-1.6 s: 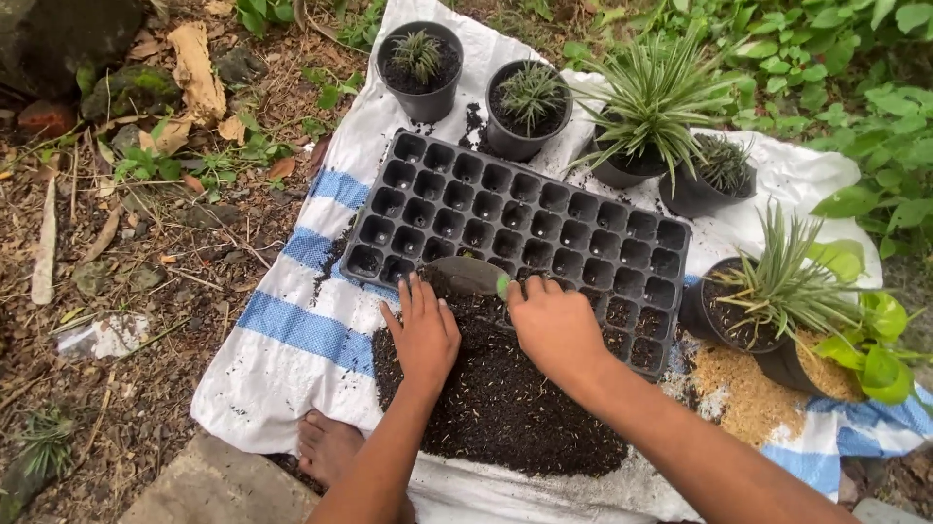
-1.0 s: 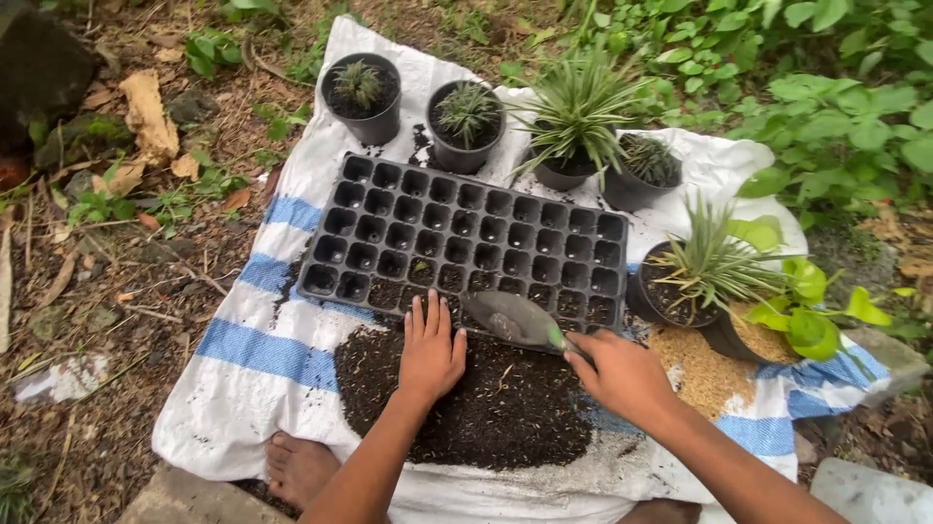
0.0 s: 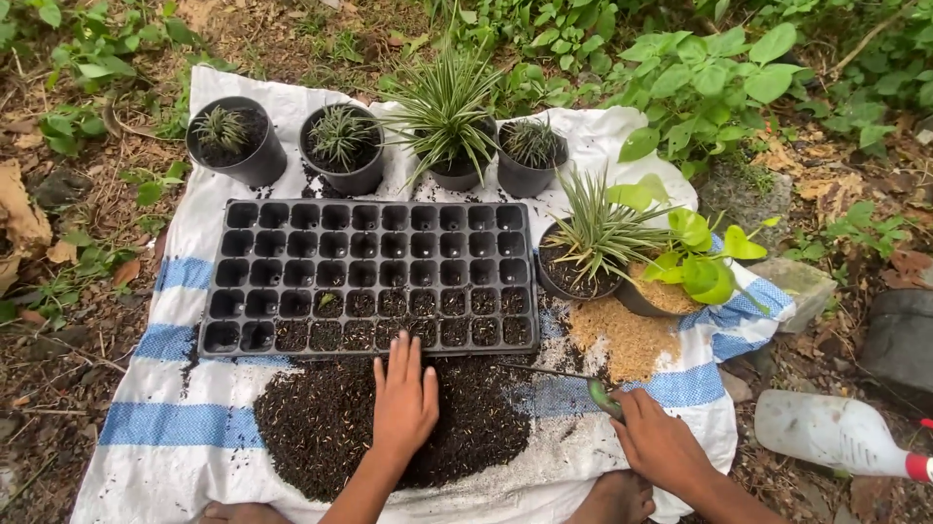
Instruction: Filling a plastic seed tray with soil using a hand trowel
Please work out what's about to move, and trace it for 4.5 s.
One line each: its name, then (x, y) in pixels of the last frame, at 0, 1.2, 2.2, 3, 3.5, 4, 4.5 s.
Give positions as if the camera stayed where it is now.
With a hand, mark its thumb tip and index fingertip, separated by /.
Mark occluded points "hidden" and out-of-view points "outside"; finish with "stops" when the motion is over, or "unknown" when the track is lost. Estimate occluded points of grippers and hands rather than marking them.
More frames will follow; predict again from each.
hand trowel with green handle: (577, 381) (541, 376) (493, 352) (384, 363) (376, 375) (437, 397) (505, 403)
left hand: (429, 371)/(413, 339) (418, 354)/(436, 348) (422, 347)/(413, 335) (409, 338)/(434, 335) (397, 329)/(427, 340) (406, 360)/(416, 346) (398, 375)/(410, 364)
right hand: (615, 424)/(618, 398) (570, 418)/(570, 396) (517, 382)/(515, 359) (474, 400)/(469, 389) (459, 418)/(445, 405) (477, 428)/(466, 405) (554, 436)/(560, 422)

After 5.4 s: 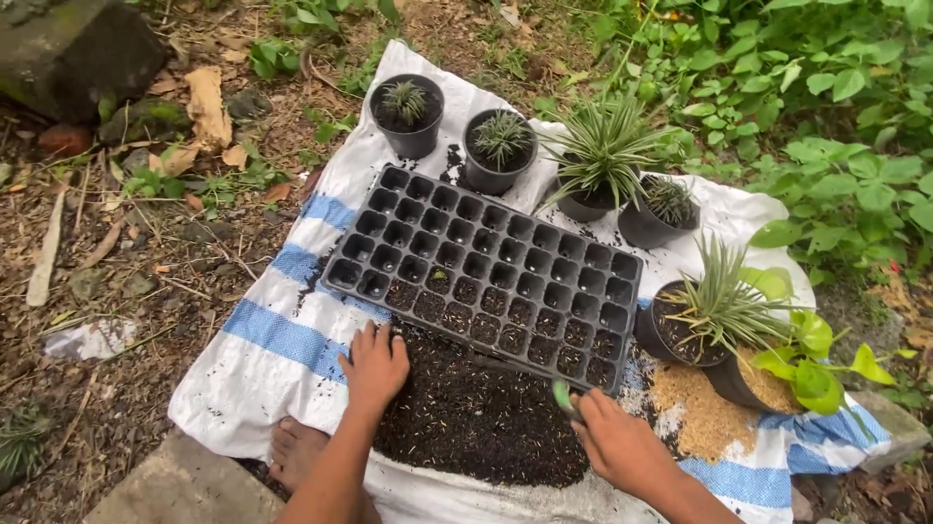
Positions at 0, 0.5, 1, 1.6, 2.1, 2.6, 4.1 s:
hand trowel with green handle: (542, 380) (526, 386) (581, 432) (543, 410) (545, 420) (493, 316) (485, 315)
left hand: (397, 341)/(385, 326) (410, 354)/(410, 339) (459, 410)/(457, 379) (488, 401)/(489, 372) (490, 411)/(493, 384) (445, 294)/(452, 276) (390, 328)/(390, 307)
right hand: (579, 422)/(582, 413) (568, 425)/(570, 410) (640, 477)/(645, 466) (586, 443)/(595, 441) (589, 449)/(594, 447) (533, 335)/(537, 338) (524, 351)/(527, 340)

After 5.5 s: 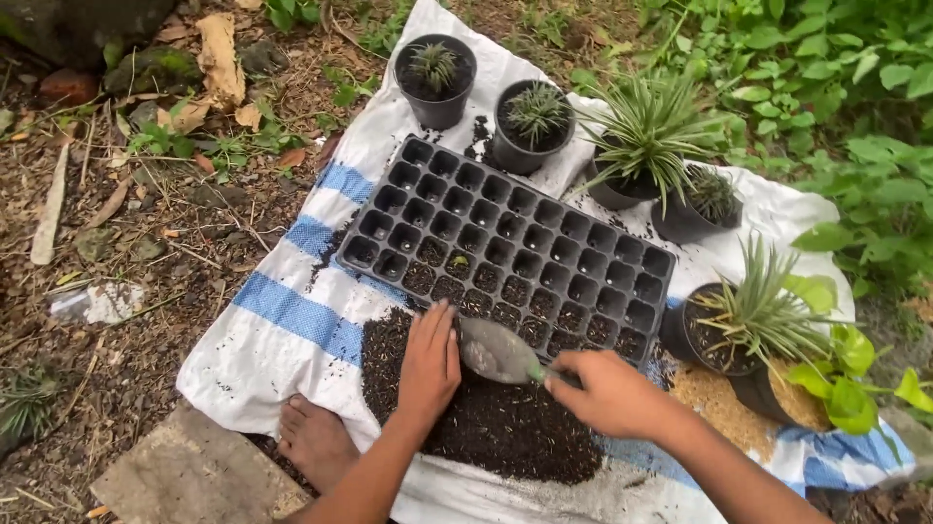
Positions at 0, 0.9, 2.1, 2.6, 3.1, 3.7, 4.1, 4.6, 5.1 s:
hand trowel with green handle: (510, 357) (505, 269) (559, 424) (493, 356) (430, 269) (431, 268) (521, 356) (510, 384) (495, 359)
left hand: (454, 335)/(452, 307) (415, 274)/(412, 247) (499, 408)/(498, 378) (437, 336)/(437, 311) (386, 273)/(387, 253) (363, 293)/(360, 275) (421, 373)/(419, 349) (451, 389)/(442, 357) (435, 356)/(430, 324)
right hand: (553, 385)/(555, 390) (541, 313)/(548, 296) (601, 458)/(599, 447) (538, 376)/(537, 374) (457, 279)/(468, 292) (467, 305)/(463, 291) (570, 389)/(578, 386) (549, 416)/(555, 420) (536, 382)/(537, 383)

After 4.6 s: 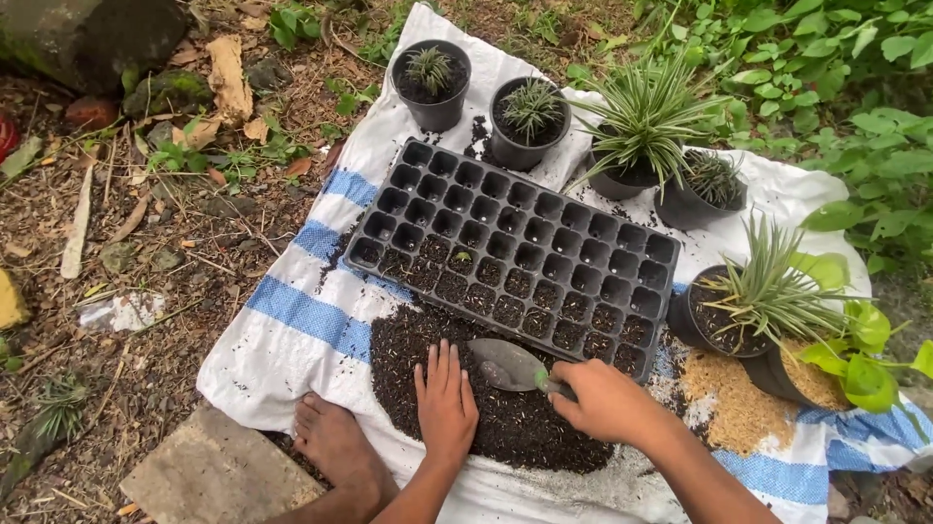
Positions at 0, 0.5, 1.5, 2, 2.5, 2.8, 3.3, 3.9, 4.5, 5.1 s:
hand trowel with green handle: (519, 370) (503, 345) (440, 229) (455, 272) (474, 265) (484, 305) (500, 354) (504, 362) (477, 312) (461, 237)
left hand: (463, 378)/(454, 347) (446, 345)/(440, 314) (392, 257)/(387, 240) (381, 337)/(380, 333) (401, 387)/(386, 367) (404, 388)/(384, 365) (442, 375)/(413, 348) (446, 371)/(432, 341) (426, 312)/(418, 288) (421, 254)/(415, 235)
right hand: (559, 400)/(565, 403) (544, 365)/(545, 367) (473, 273)/(475, 250) (494, 317)/(493, 295) (502, 311)/(507, 293) (521, 347)/(526, 338) (536, 393)/(539, 383) (537, 384)/(538, 383) (516, 324)/(517, 327) (487, 247)/(498, 246)

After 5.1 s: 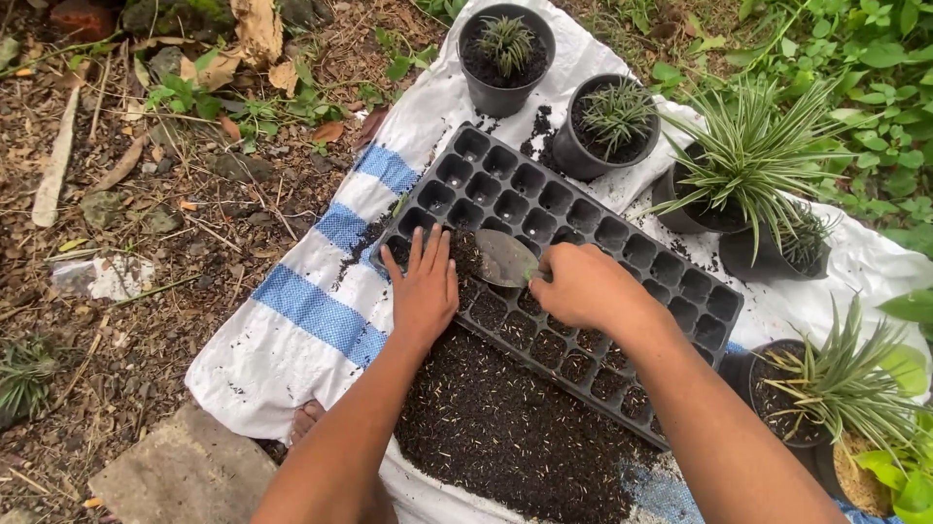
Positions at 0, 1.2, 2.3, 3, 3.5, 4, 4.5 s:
hand trowel with green handle: (510, 262) (507, 294) (469, 261) (568, 385) (598, 436) (587, 417) (559, 399)
left hand: (452, 262)/(446, 234) (402, 296)/(383, 264) (400, 280)/(385, 275) (404, 354)/(399, 331) (432, 424)/(404, 387) (438, 420)/(406, 386) (416, 401)/(386, 370)
right hand: (542, 283)/(552, 278) (538, 352)/(545, 333) (498, 314)/(505, 303) (614, 452)/(615, 420) (624, 516)/(624, 484) (603, 491)/(605, 461) (586, 465)/(581, 432)

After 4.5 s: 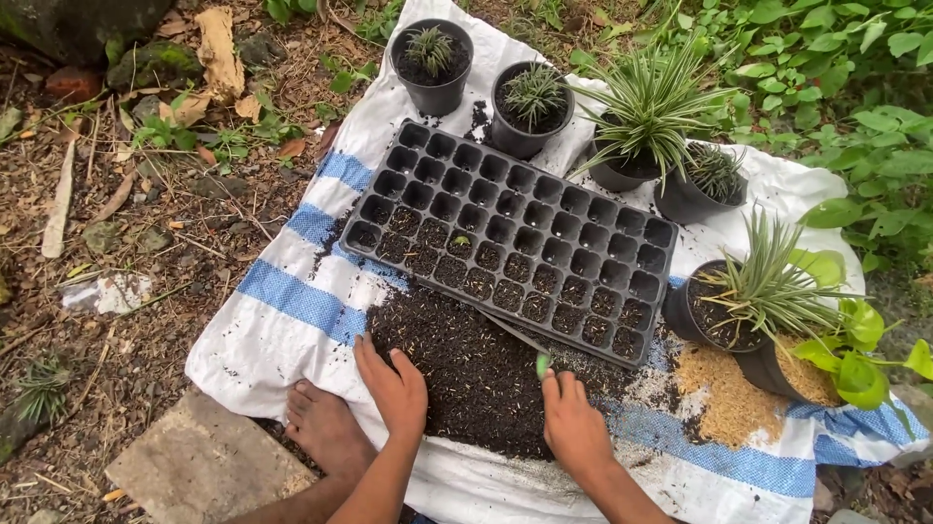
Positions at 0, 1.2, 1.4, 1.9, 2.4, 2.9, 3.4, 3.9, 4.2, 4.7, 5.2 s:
hand trowel with green handle: (528, 346) (657, 419) (676, 420) (631, 418) (622, 394) (626, 406) (605, 397) (608, 397) (657, 360) (686, 318) (663, 302)
left hand: (396, 356)/(368, 335) (455, 382)/(429, 346) (469, 385)/(447, 343) (472, 384)/(454, 342) (491, 399)/(480, 356) (487, 394)/(479, 355) (527, 403)/(524, 366) (529, 396)/(532, 362) (519, 396)/(520, 362) stops
right hand: (559, 401)/(551, 372) (694, 487)/(698, 471) (703, 497)/(713, 473) (649, 487)/(652, 475) (656, 453)/(657, 439) (677, 439)/(672, 424) (660, 424)/(656, 405) (674, 422)/(664, 405) (726, 397)/(714, 381) (731, 347)/(734, 358) (699, 309)/(712, 313)

